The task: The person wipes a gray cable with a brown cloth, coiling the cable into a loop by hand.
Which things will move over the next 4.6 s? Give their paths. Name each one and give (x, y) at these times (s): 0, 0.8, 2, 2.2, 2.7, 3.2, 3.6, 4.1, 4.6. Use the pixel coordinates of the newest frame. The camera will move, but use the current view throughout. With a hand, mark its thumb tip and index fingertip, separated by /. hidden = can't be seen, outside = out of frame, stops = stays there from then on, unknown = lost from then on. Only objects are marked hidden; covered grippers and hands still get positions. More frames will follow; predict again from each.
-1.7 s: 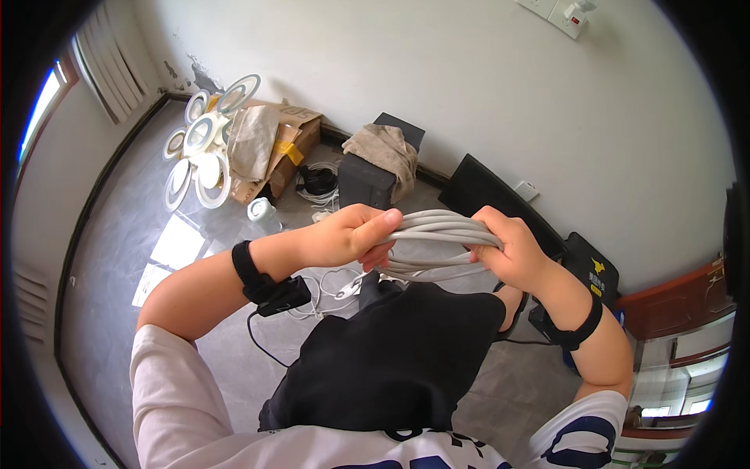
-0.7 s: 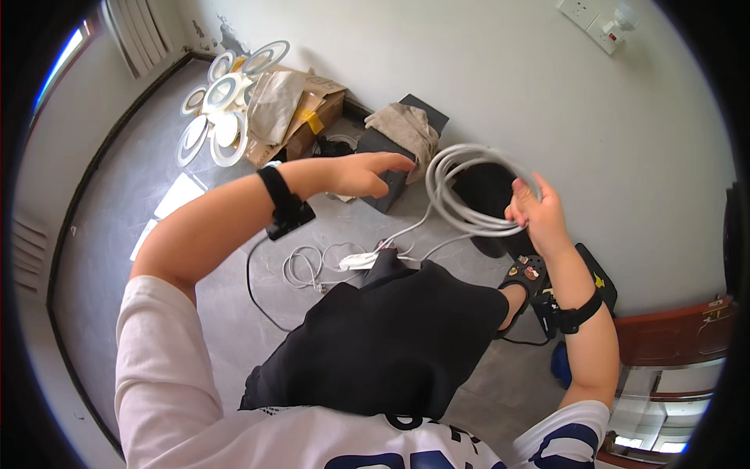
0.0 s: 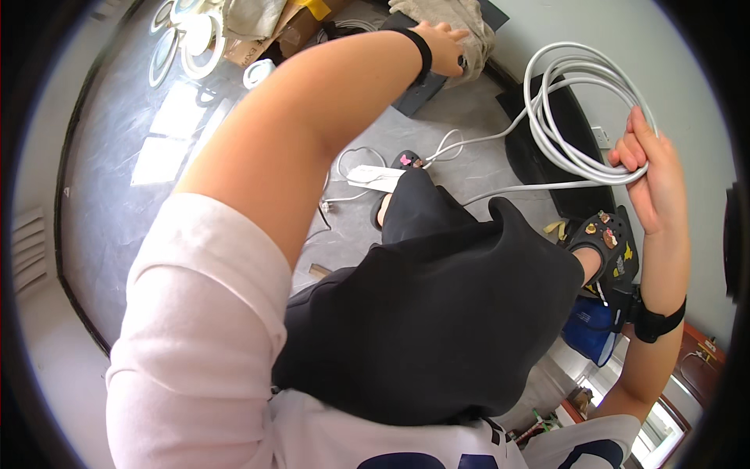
gray coiled cable: (586, 115) (573, 120) (547, 34) (601, 19) (584, 15) (588, 7) (566, 4) (569, 14) (548, 8)
brown cloth: (455, 23) (456, 41) (481, 27) (471, 38) (546, 45) (567, 74) (514, 48) (498, 30) (486, 52)
left hand: (454, 71)/(456, 53) (459, 21)/(453, 9) outside outside outside outside outside outside outside
right hand: (635, 109)/(632, 129) (625, 113)/(615, 129) (580, 14)/(573, 8) (644, 18)/(625, 10) (613, 31)/(610, 22) (591, 25)/(603, 11) (585, 33)/(599, 12) (600, 36)/(604, 17) (580, 34)/(593, 8)

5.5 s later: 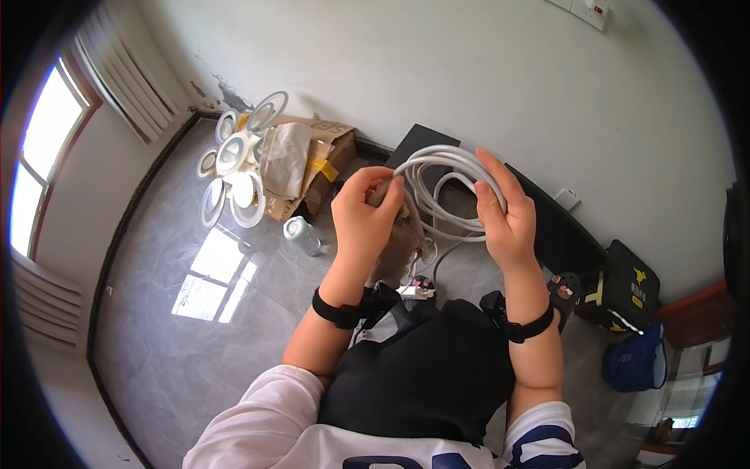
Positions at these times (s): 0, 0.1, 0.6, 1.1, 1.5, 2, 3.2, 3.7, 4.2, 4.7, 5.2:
brown cloth: (398, 240) (402, 232) (396, 220) (436, 232) (414, 229) (426, 245) (377, 208) (417, 233) (429, 254) (418, 254) (405, 258)
left hand: (399, 182)/(392, 176) (392, 178)/(384, 173) (366, 168)/(357, 159) (416, 191)/(417, 161) (398, 184)/(398, 173) (421, 195)/(421, 182) (355, 166)/(353, 159) (434, 205)/(425, 177) (431, 218)/(427, 201) (408, 210)/(408, 196) (399, 209)/(399, 192)
right hand: (477, 185)/(475, 164) (478, 180)/(474, 157) (468, 183)/(468, 173) (456, 200)/(455, 187) (475, 194)/(476, 181) (460, 207)/(459, 195) (493, 186)/(483, 184) (468, 213)/(467, 203) (475, 214)/(473, 206) (467, 204)/(462, 194) (463, 203)/(460, 194)

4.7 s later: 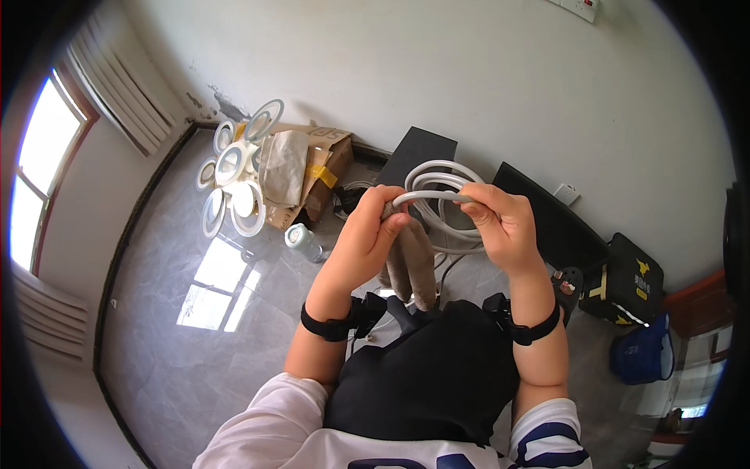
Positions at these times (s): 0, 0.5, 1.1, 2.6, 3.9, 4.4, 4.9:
gray coiled cable: (443, 199) (444, 200) (456, 195) (465, 186) (481, 165) (461, 171) (470, 164)
brown cloth: (411, 260) (398, 264) (399, 265) (398, 183) (404, 190) stops
left hand: (406, 214)/(405, 199) (396, 213)/(396, 196) (399, 211)/(394, 198) (411, 217)/(399, 195) (320, 225)/(336, 236) (298, 224)/(318, 220) (284, 235)/(282, 223)
right hand: (464, 206)/(459, 195) (460, 204)/(457, 195) (501, 196)/(488, 191) (493, 170)/(494, 161) (536, 171)/(525, 156) (496, 175)/(498, 163) (497, 175)/(508, 148)

